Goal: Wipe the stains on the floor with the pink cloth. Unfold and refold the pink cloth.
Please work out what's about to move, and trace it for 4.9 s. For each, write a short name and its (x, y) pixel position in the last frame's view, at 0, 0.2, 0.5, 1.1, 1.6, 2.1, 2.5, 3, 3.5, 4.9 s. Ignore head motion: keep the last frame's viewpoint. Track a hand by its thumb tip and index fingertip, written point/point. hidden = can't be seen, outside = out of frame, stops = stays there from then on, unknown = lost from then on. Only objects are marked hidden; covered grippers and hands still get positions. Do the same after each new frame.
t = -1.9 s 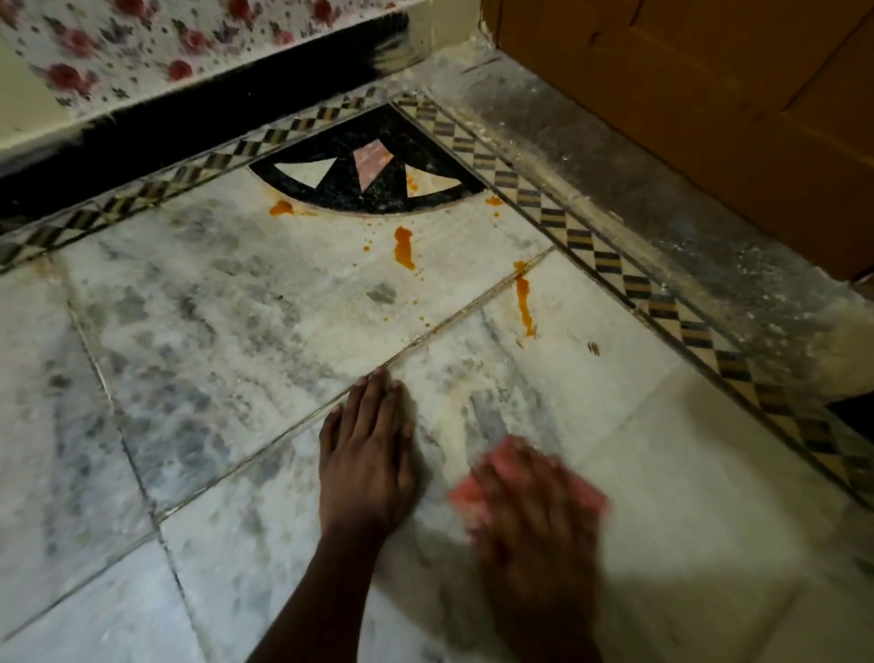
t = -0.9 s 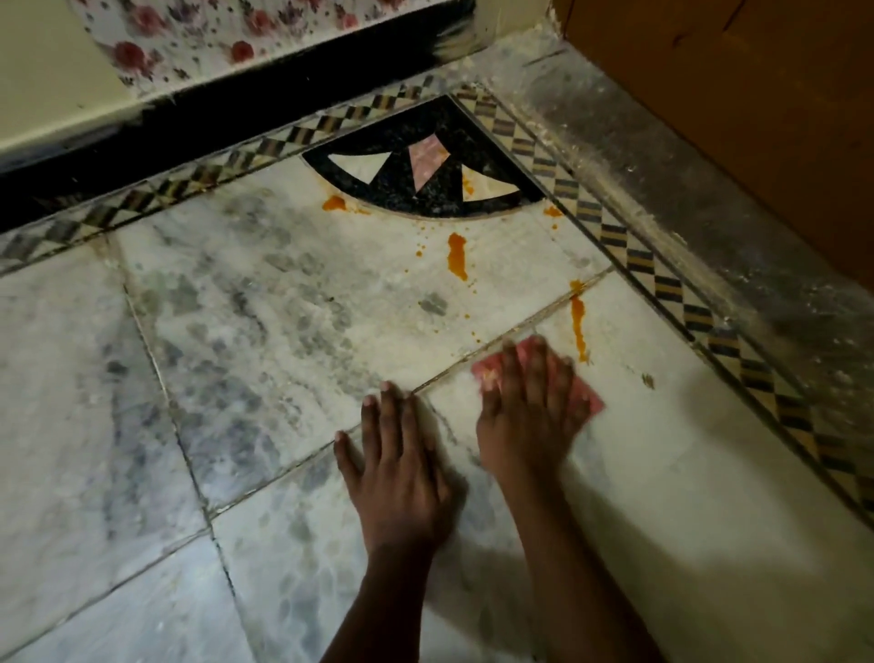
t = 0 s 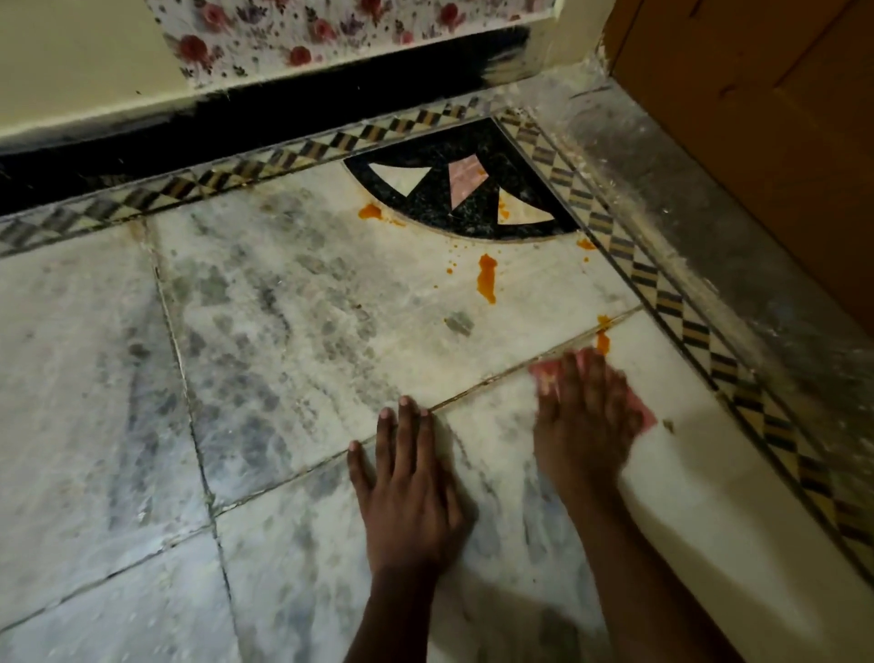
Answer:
pink cloth: (590, 390) (537, 379) (615, 353) (556, 335) (585, 355) (523, 495) (613, 574) (821, 615) (768, 602) (643, 610)
left hand: (442, 473)/(421, 413) (444, 479)/(422, 417) (446, 480)/(420, 415) (446, 475)/(421, 416) (447, 476)/(421, 416) (443, 489)/(420, 429) (576, 535)/(588, 533) (744, 569)/(813, 591) (757, 571)/(773, 583) (638, 571)/(643, 597)
right hand: (551, 391)/(577, 352) (505, 403)/(513, 355) (572, 344)/(598, 312) (517, 342)/(535, 305) (543, 356)/(569, 319) (527, 523)/(509, 467) (633, 562)/(640, 518) outside/(801, 530) (741, 658)/(787, 565) (726, 593)/(718, 534)

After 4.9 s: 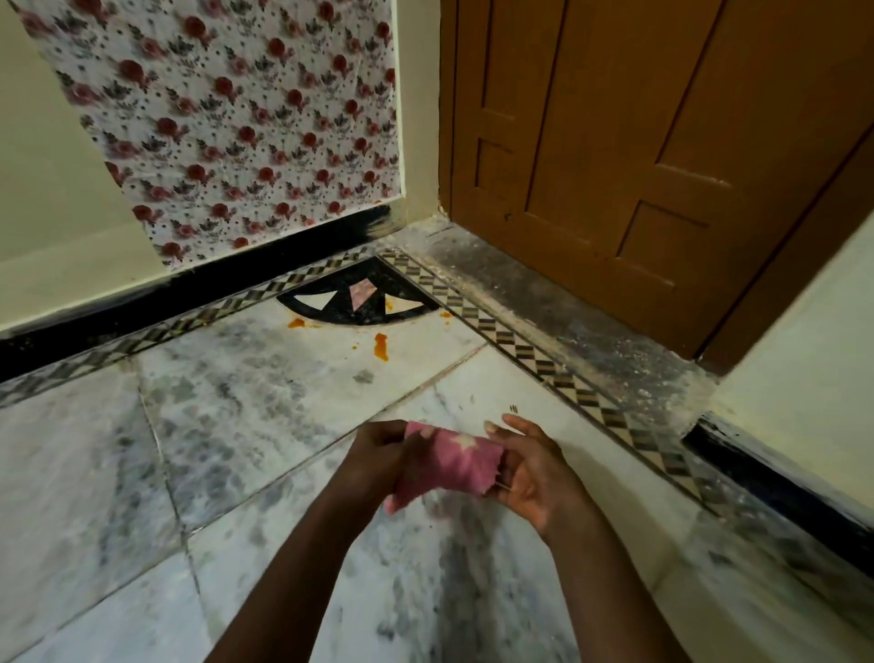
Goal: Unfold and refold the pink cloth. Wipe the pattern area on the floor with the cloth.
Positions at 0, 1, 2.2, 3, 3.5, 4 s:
pink cloth: (448, 462) (444, 363) (358, 327) (405, 335) (416, 334) (452, 323)
left hand: (431, 432)/(438, 446) (427, 364)/(420, 359) (308, 386)/(284, 369) (299, 386)/(285, 366) (298, 385)/(287, 364) (281, 344)/(262, 332)
right hand: (483, 435)/(492, 421) (455, 366)/(453, 355) (341, 340)/(344, 315) (387, 345)/(400, 324) (397, 342)/(411, 323) (431, 327)/(451, 310)

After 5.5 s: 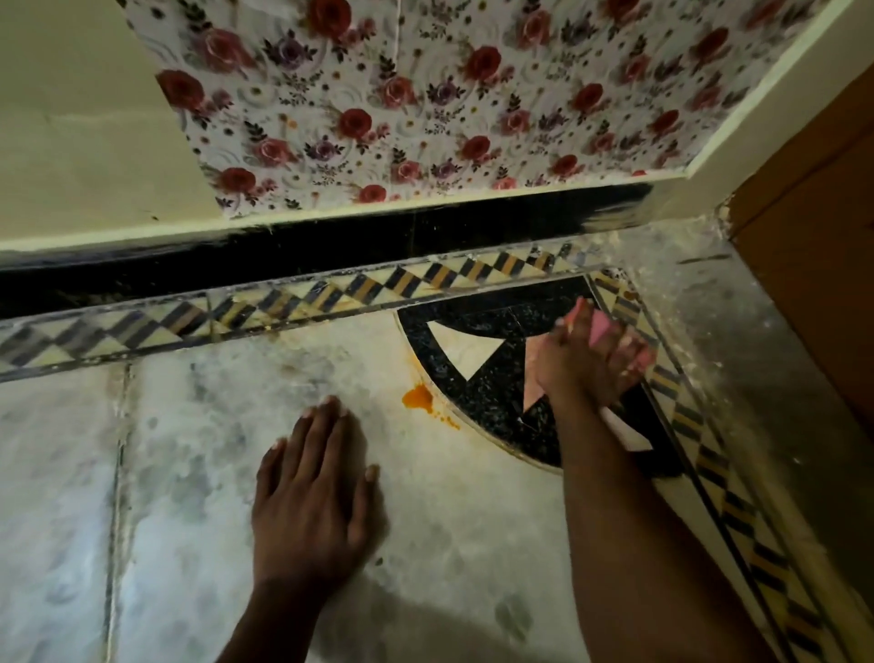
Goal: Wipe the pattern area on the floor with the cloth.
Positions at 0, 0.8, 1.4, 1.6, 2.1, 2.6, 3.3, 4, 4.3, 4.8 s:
pink cloth: (604, 338) (539, 344) (586, 307) (510, 268) (501, 273) (570, 290) (457, 274) (463, 370) (415, 372) (448, 403)
right hand: (558, 323)/(591, 301) (518, 359)/(528, 314) (551, 305)/(579, 280) (469, 264)/(504, 239) (459, 270)/(503, 248) (539, 293)/(573, 266) (411, 281)/(439, 245) (451, 401)/(449, 349) (391, 416)/(387, 358) (424, 452)/(422, 396)

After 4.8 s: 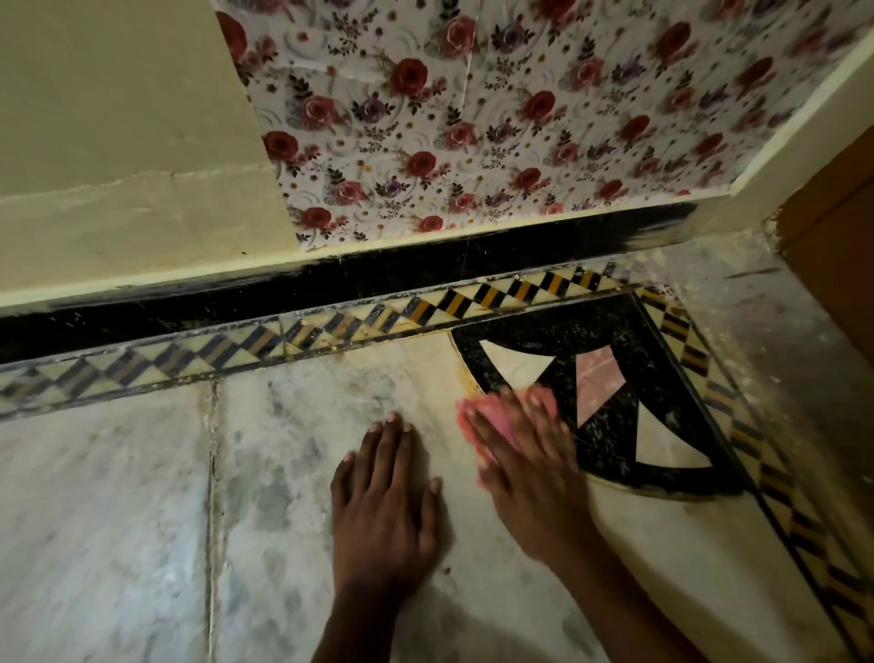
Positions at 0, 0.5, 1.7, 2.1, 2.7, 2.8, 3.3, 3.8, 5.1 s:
pink cloth: (505, 418) (566, 459) (732, 405) (736, 351) (617, 310) (657, 334) (652, 301) (628, 295) (587, 357)
left hand: (432, 482)/(407, 429) (434, 480)/(407, 427) (536, 424)/(516, 376) (531, 420)/(515, 376) (528, 419)/(509, 377) (527, 419)/(509, 375) (524, 420)/(508, 377) (527, 419)/(511, 369) (493, 444)/(440, 389)
right hand: (484, 466)/(480, 412) (534, 493)/(537, 440) (689, 407)/(706, 375) (690, 340)/(722, 318) (589, 336)/(590, 298) (635, 348)/(641, 313) (614, 307)/(655, 284) (598, 302)/(628, 273) (560, 364)/(571, 327)

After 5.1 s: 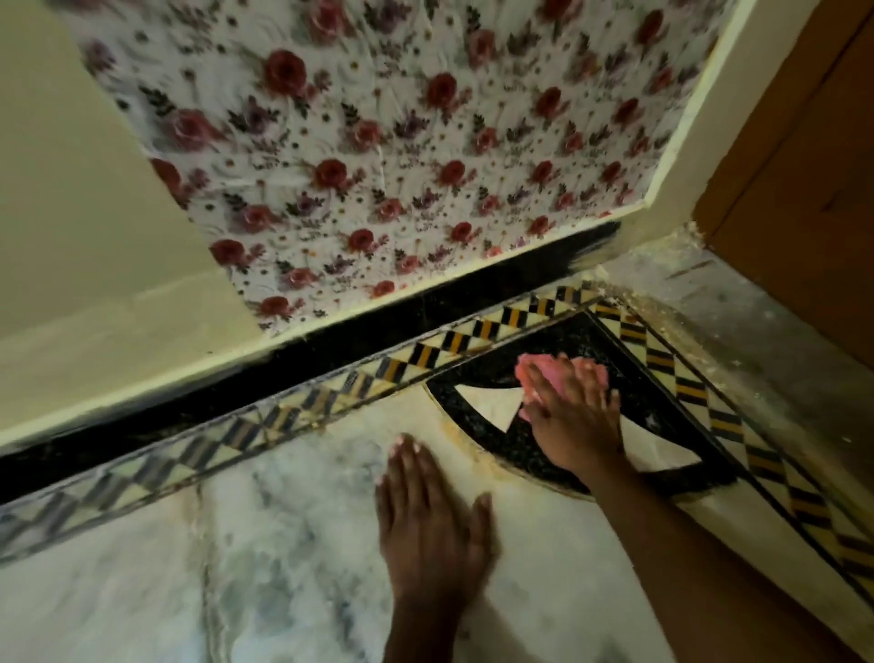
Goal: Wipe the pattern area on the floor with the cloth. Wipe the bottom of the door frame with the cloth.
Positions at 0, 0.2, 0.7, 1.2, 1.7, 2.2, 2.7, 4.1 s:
pink cloth: (557, 379) (483, 397) (486, 424) (519, 466) hidden hidden hidden hidden
left hand: (486, 486)/(424, 442) (472, 491)/(407, 450) (467, 492)/(407, 448) (464, 507)/(422, 447) unknown
right hand: (533, 391)/(536, 354) (471, 435)/(455, 391) (473, 466)/(457, 420) (519, 502)/(490, 462) unknown

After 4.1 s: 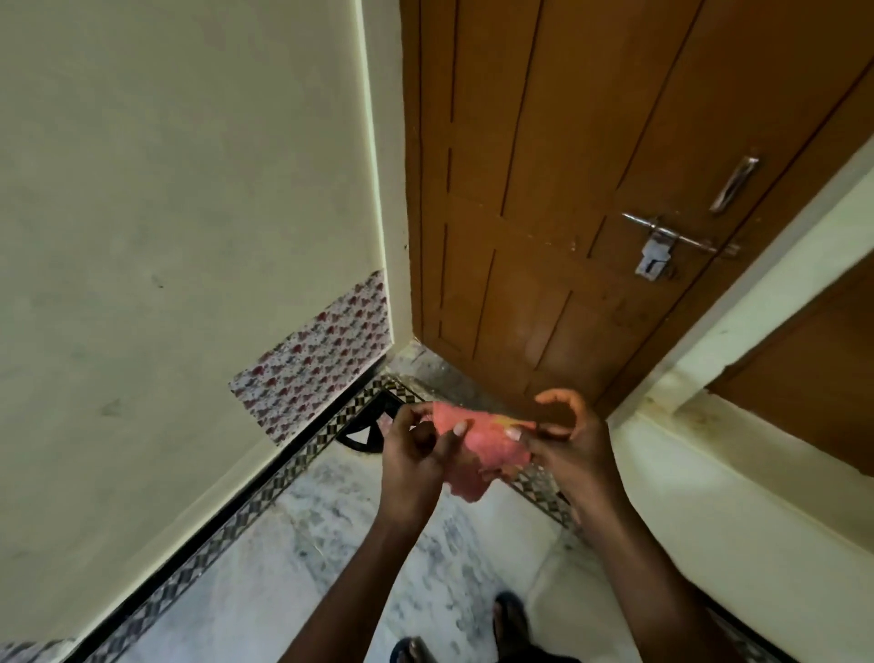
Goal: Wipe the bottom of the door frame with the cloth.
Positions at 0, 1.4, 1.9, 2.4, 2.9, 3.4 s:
pink cloth: (478, 447) (798, 426) (799, 423) (804, 427) (740, 401) (725, 404)
left hand: (465, 419)/(444, 409) (800, 409)/(802, 391) (789, 409)/(801, 388) (778, 415)/(780, 412) (728, 391)/(720, 386) (719, 429)/(715, 402)
right hand: (505, 438)/(528, 404) (821, 424)/(825, 430) (837, 423)/(841, 432) (823, 428)/(836, 428) (750, 411)/(747, 401) (740, 414)/(734, 410)

